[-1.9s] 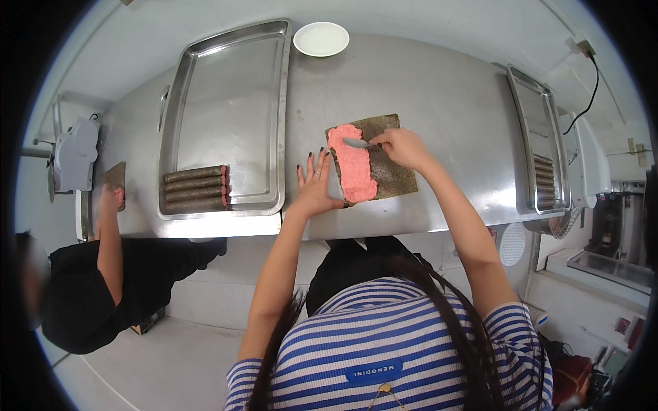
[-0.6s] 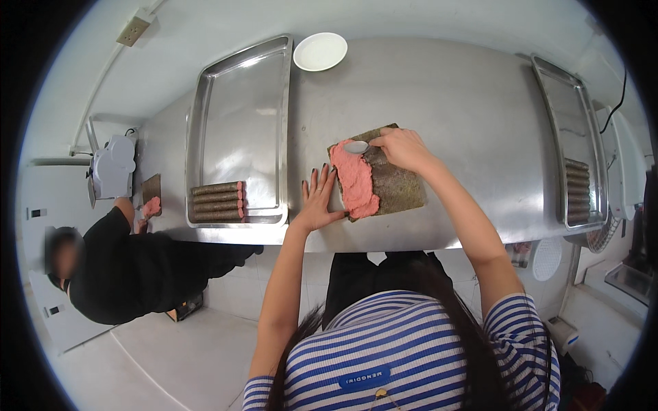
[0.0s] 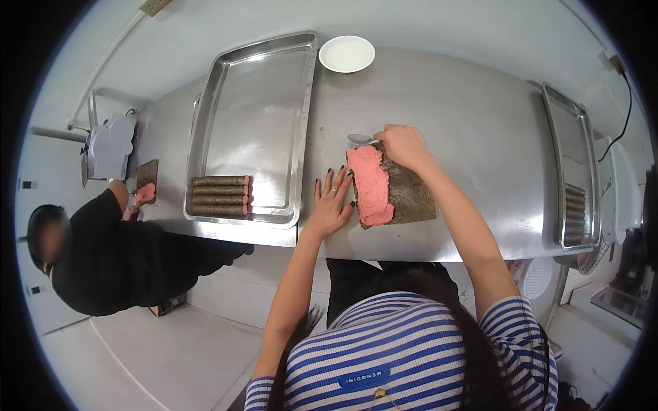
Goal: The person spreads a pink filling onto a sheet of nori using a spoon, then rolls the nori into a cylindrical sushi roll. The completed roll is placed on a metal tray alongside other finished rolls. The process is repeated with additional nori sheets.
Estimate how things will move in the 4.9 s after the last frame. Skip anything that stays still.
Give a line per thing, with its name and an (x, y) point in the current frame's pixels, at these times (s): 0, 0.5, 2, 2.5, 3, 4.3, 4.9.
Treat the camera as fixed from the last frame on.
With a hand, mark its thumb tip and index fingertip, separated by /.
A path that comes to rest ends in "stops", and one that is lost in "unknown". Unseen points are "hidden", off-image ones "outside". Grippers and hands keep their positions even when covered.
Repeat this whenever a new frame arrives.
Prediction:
metal spoon: (364, 139) (364, 151) (371, 139) (375, 173) (379, 195) (376, 201) (392, 208)
right hand: (389, 142)/(383, 143) (391, 150)/(378, 149) (397, 140)/(384, 136) (406, 176)/(390, 170) (410, 201)/(396, 197) (403, 203)/(391, 197) (419, 208)/(409, 204)

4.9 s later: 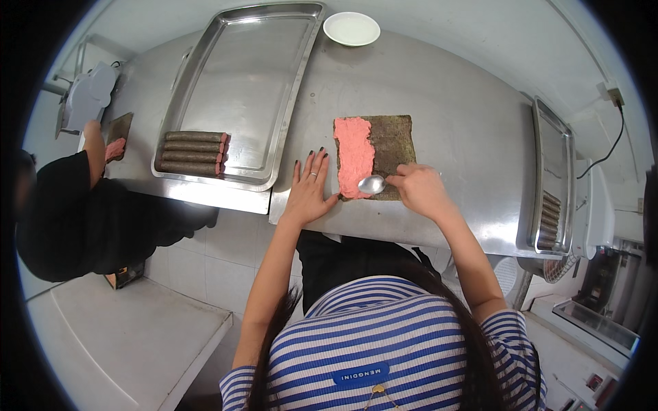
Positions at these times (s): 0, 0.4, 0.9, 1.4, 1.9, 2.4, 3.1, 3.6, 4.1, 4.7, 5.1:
metal spoon: (374, 185) (369, 186) (381, 186) (368, 178) (363, 119) (356, 121) (366, 112) (378, 126) (378, 123) (372, 114) (369, 117)
right hand: (402, 187)/(392, 183) (394, 189)/(385, 185) (406, 190)/(396, 186) (397, 179)/(386, 174) (390, 123)/(380, 121) (384, 122)/(373, 119) (393, 117)/(383, 113) (401, 134)/(394, 128) (405, 129)/(392, 124) (397, 117)/(390, 116) (385, 112)/(376, 113)

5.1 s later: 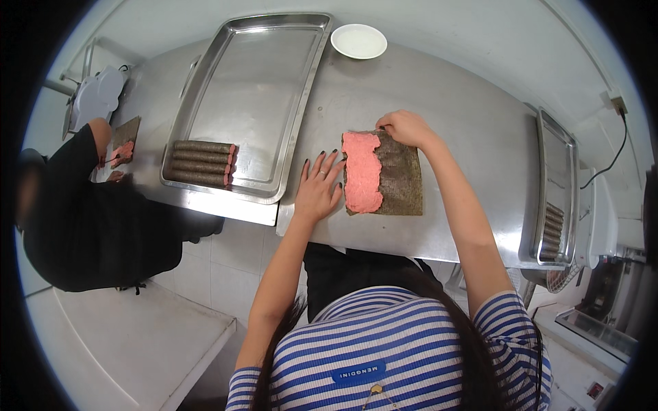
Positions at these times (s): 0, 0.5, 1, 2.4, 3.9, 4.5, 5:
metal spoon: (374, 130) (377, 171) (378, 128) (382, 141) (388, 197) (380, 195) (380, 155)
left hand: (338, 186)/(343, 162) (339, 187)/(342, 162) (340, 188)/(342, 162) (420, 132)/(400, 138) (392, 134)/(396, 130) (393, 135)/(401, 131) (384, 118)/(391, 108)
right hand: (390, 126)/(381, 126) (407, 166)/(393, 163) (407, 135)/(395, 128) (398, 161)/(390, 149) (406, 220)/(400, 208) (391, 220)/(389, 206) (391, 176)/(389, 165)

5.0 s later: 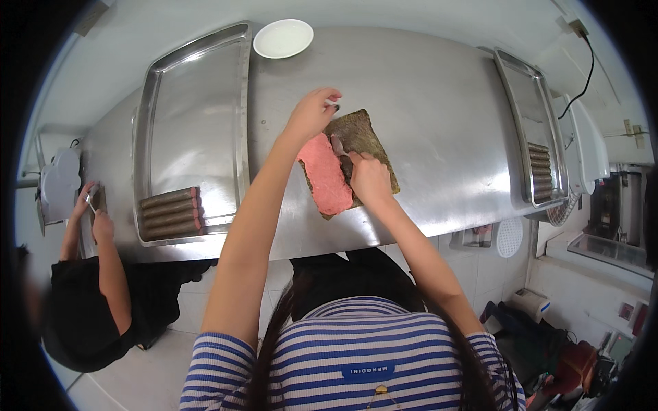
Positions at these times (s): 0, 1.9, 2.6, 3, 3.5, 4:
metal spoon: (339, 148) (320, 128) (341, 127) (347, 143) (335, 134) (333, 134)
left hand: (332, 108)/(337, 96) (304, 193)/(307, 176) (321, 199)/(326, 184) (410, 208)/(398, 179) (410, 206)/(398, 177) (408, 199)/(401, 173)
right hand: (357, 166)/(352, 155) (345, 123)/(335, 124) (368, 132)/(357, 129) (370, 152)/(360, 148) (356, 145)/(347, 141) (356, 151)/(349, 141)

